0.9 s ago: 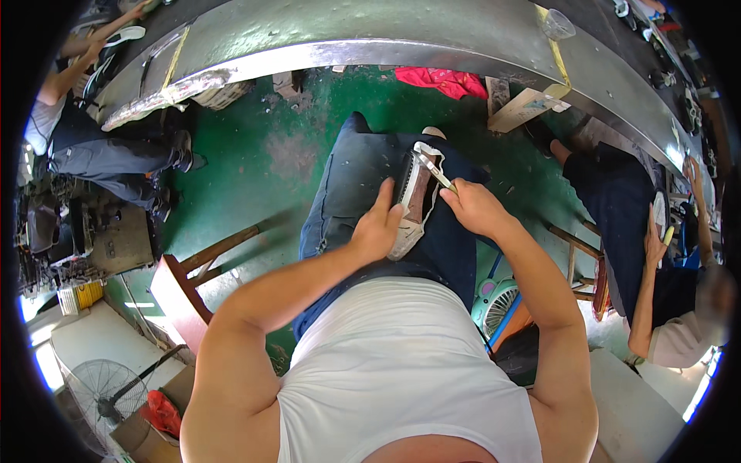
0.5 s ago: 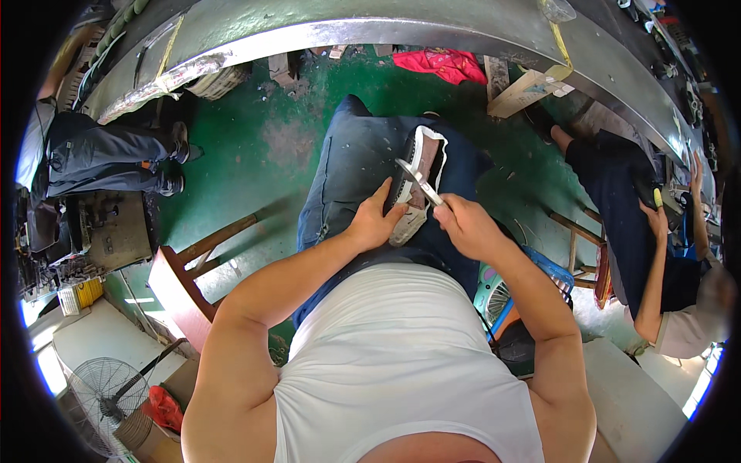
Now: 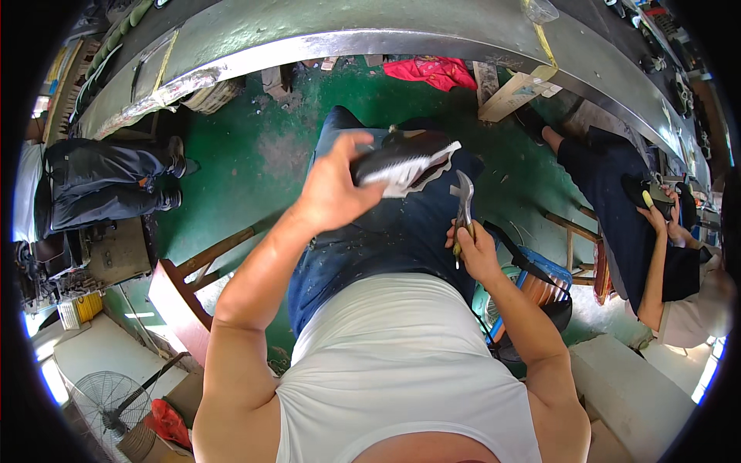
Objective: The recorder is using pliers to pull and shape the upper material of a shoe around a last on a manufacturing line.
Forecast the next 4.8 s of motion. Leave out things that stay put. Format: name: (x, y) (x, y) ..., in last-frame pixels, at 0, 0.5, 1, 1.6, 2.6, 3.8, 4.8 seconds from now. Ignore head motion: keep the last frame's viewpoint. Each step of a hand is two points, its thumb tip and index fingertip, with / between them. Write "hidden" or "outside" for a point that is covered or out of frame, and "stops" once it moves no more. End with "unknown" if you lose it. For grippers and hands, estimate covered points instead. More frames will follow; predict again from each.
black and olive shoe on a last: (404, 162) (415, 186) (423, 191) (408, 186) (408, 189) (420, 190) (405, 170)
lasting pliers with yellow handles: (463, 215) (460, 213) (450, 198) (421, 206) (453, 195) (459, 224) (516, 91)
left hand: (385, 182)/(369, 138) (418, 181)/(409, 145) (416, 179)/(404, 182) (410, 155)/(403, 146) (422, 165)/(399, 154) (415, 198)/(399, 156) (421, 203)/(387, 150)
right hand: (458, 229)/(452, 226) (461, 239)/(459, 228) (455, 221)/(458, 221) (415, 216)/(417, 224) (458, 214)/(462, 214) (469, 240)/(473, 239) (514, 107)/(524, 108)

